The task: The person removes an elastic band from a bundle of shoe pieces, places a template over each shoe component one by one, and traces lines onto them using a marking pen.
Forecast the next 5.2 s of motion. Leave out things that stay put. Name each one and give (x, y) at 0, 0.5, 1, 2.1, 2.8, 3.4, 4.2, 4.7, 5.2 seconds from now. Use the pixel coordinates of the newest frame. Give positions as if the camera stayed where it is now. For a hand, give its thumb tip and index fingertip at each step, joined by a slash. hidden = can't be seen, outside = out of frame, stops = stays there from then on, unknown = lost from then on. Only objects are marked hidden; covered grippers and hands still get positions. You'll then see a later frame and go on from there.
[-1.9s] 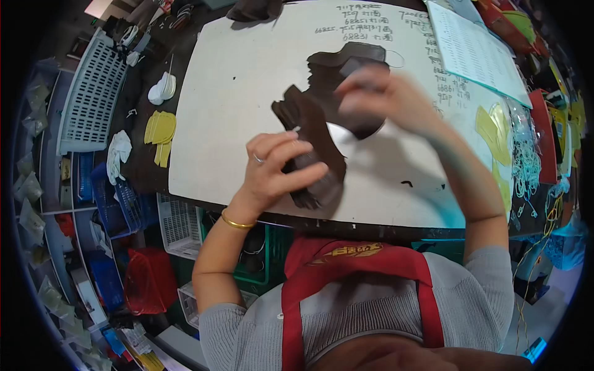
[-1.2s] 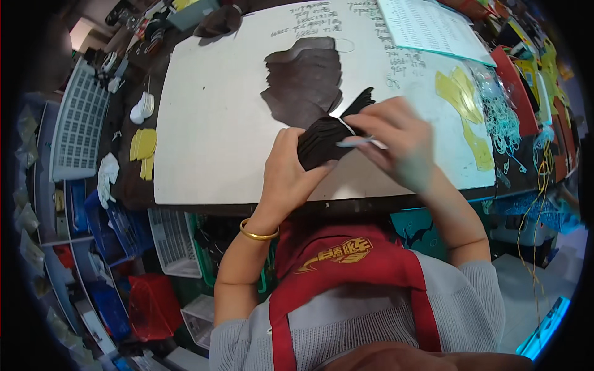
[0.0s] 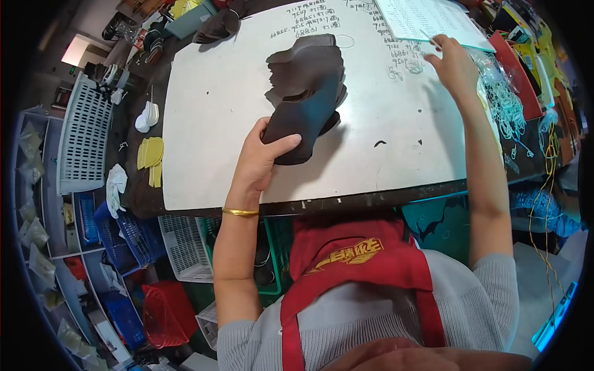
silver marking pen: hidden (333, 145) (356, 74) (427, 135) (426, 143) (370, 142) (401, 141) (393, 162) (368, 152)
yellow slotted template: (462, 82) (462, 82) (462, 82) (416, 136) (413, 143) (359, 168) (357, 168) (355, 168) (344, 168)
bundle of brown leather shoe pieces: (303, 119) (317, 130) (314, 86) (316, 110) stops
brown leather shoe piece: hidden hidden hidden (363, 167) (359, 169) (329, 167) hidden hidden hidden
left hand: (298, 134)/(288, 120) (296, 151)/(304, 118) (321, 121)/(314, 69) (349, 189)/(357, 178) (347, 199)/(354, 190) (349, 196)/(350, 185) (347, 195)/(357, 183) (357, 200)/(371, 179) (382, 205)/(376, 181)
right hand: (429, 59)/(436, 49) (334, 158)/(330, 121) (362, 88)/(366, 68) (436, 149)/(424, 143) (434, 154)/(425, 145) (363, 154)/(363, 148) (396, 163)/(397, 156) (395, 169)/(400, 162) (345, 167)/(350, 166)

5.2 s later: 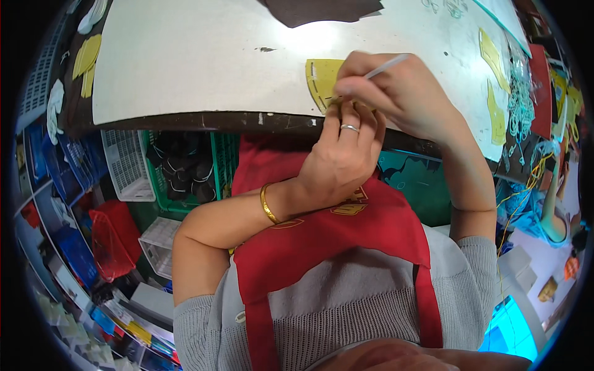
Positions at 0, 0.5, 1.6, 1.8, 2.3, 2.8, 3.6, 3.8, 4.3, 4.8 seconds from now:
silver marking pen: (381, 69) (383, 68) (397, 79) (421, 90) (436, 107) (362, 63) (394, 79) (381, 85) (413, 89) (404, 62)
yellow slotted template: (327, 82) (332, 86) (338, 88) (338, 89) (343, 89) (339, 82) (350, 83) (341, 83) (346, 82) (337, 80)
left hand: (369, 143)/(369, 111) (376, 145)/(373, 115) (367, 132)/(377, 109) (367, 130)/(375, 109) (366, 129)/(379, 107) (353, 118)/(364, 109) (321, 113)/(332, 100) (319, 115)/(335, 102) (325, 116)/(356, 97) (364, 136)/(372, 107)
right hand: (343, 77)/(344, 79) (340, 89)/(347, 81) (371, 75)/(382, 74) (385, 83)/(394, 81) (410, 97)/(422, 93) (371, 77)/(379, 73) (375, 89)/(379, 83) (364, 88)/(373, 84) (396, 106)/(404, 92) (364, 65)/(360, 61)

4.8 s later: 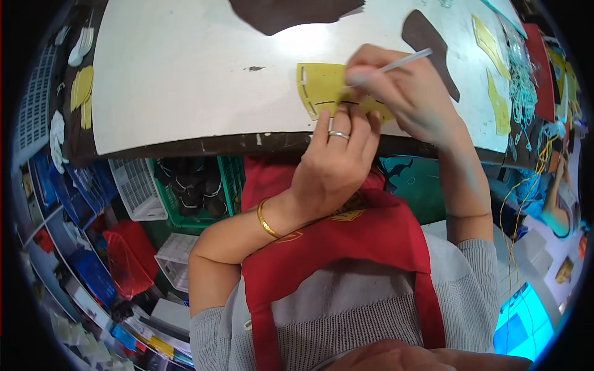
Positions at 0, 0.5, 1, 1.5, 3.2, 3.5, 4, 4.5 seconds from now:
silver marking pen: (394, 65) (369, 81) (405, 65) (441, 121) (407, 96) (398, 107) (318, 91) (322, 72)
yellow slotted template: (329, 90) (321, 89) (335, 91) (335, 93) (333, 99) (333, 98) (304, 88) (331, 101)
left hand: (363, 145)/(368, 114) (369, 148)/(368, 116) (363, 135)/(377, 110) (356, 129)/(376, 107) (313, 135)/(345, 114) (323, 141)/(358, 117) (363, 157)/(372, 125) (367, 152)/(369, 121)
right hand: (353, 75)/(349, 70) (322, 101)/(335, 91) (372, 70)/(368, 66) (411, 108)/(424, 111) (392, 109)/(396, 93) (399, 105)/(408, 96) (297, 110)/(311, 100) (290, 82)/(301, 73)

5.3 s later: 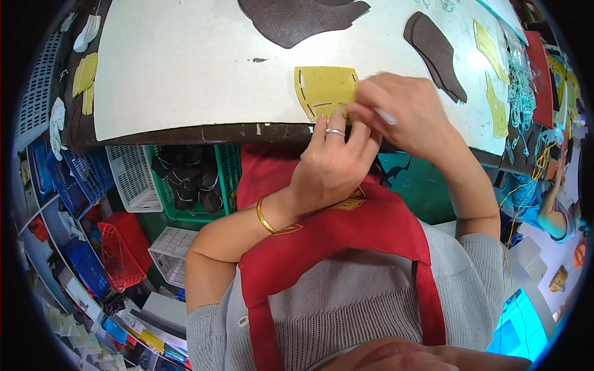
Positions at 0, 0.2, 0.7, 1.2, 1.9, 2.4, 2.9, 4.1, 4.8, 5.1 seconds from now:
silver marking pen: (381, 114) (389, 88) (397, 67) (457, 91) (437, 72) (378, 81) (395, 87) (314, 62) (391, 57) (414, 94)
yellow slotted template: (329, 92) (323, 91) (332, 93) (335, 92) (371, 64) (331, 84) (332, 84) (329, 89) (327, 85) (324, 86)
brown leather shoe piece: hidden hidden (300, 19) (300, 19) (322, 81) hidden hidden hidden hidden hidden
left hand: (364, 148)/(366, 121) (365, 148)/(366, 122) (362, 142)/(372, 117) (353, 131)/(378, 111) (320, 114)/(328, 99) (317, 123)/(326, 104) (319, 124)/(349, 103) (369, 140)/(371, 111) (361, 131)/(373, 107) (356, 128)/(375, 105)
right hand: (348, 102)/(363, 96) (342, 98)/(357, 95) (365, 70)/(366, 69) (413, 94)/(418, 100) (421, 79)/(414, 72) (371, 92)/(371, 82) (390, 98)/(395, 88) (301, 67)/(298, 55) (355, 60)/(360, 62) (382, 88)/(398, 87)

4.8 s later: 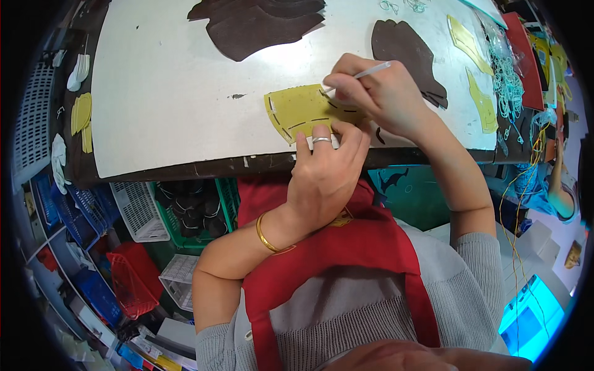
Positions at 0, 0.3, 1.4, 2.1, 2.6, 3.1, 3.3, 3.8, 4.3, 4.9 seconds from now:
silver marking pen: (362, 74) (390, 107) (445, 73) (327, 77) (347, 75) (259, 93) (246, 80) (336, 45) (369, 66) (437, 69)
yellow slotted template: (305, 110) (303, 111) (376, 42) (277, 97) (281, 97) (252, 101) (275, 105) (281, 99) (274, 99) (389, 51)
brown leather shoe piece: (262, 35) (262, 35) (286, 82) (302, 115) hidden hidden hidden hidden hidden (416, 48)
left hand: (344, 151)/(353, 125) (338, 148)/(354, 122) (294, 124)/(307, 107) (274, 137)/(278, 115) (275, 141)/(296, 106) (322, 148)/(317, 114) (326, 142)/(320, 110) (319, 138)/(322, 107) (312, 128)/(326, 98) (258, 74)/(255, 52)
right hand: (326, 84)/(333, 84) (357, 106)/(374, 102) (410, 66)/(407, 56) (314, 86)/(316, 80) (344, 84)/(346, 72) (243, 119)/(261, 109) (227, 94)/(234, 78) (298, 62)/(306, 62) (342, 72)/(355, 67) (428, 69)/(428, 67)

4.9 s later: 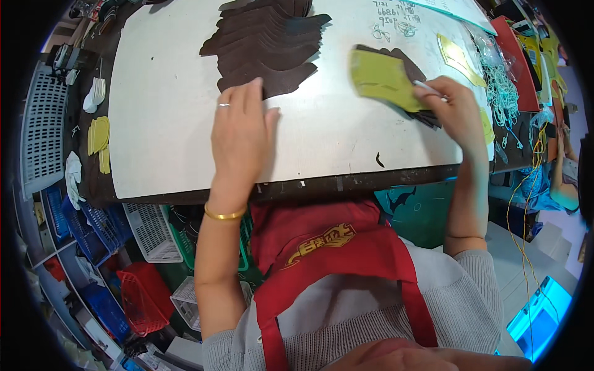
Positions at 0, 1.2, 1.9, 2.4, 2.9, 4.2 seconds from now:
silver marking pen: (429, 90) (384, 152) (303, 139) (332, 129) (363, 114) (400, 117)
yellow slotted template: (383, 79) (318, 144) (286, 137) (298, 141) (314, 142) (332, 124)
brown leather shoe piece: (408, 72) (399, 81) (399, 81) (399, 81) (399, 81) hidden
brown leather shoe piece: (265, 80) hidden hidden hidden hidden (395, 78)
brown leather shoe piece: hidden (261, 78) (261, 78) (261, 78) (261, 78) (290, 138)
left hand: (268, 109)/(264, 89) (305, 178)/(329, 154) (345, 188)/(348, 164) (351, 185)/(345, 164) (344, 178)/(353, 153) (308, 169)/(315, 155)
right hand: (420, 92)/(421, 89) (372, 149)/(377, 139) (284, 160)/(300, 148) (302, 151)/(303, 137) (340, 119)/(343, 117) (381, 119)/(375, 115)

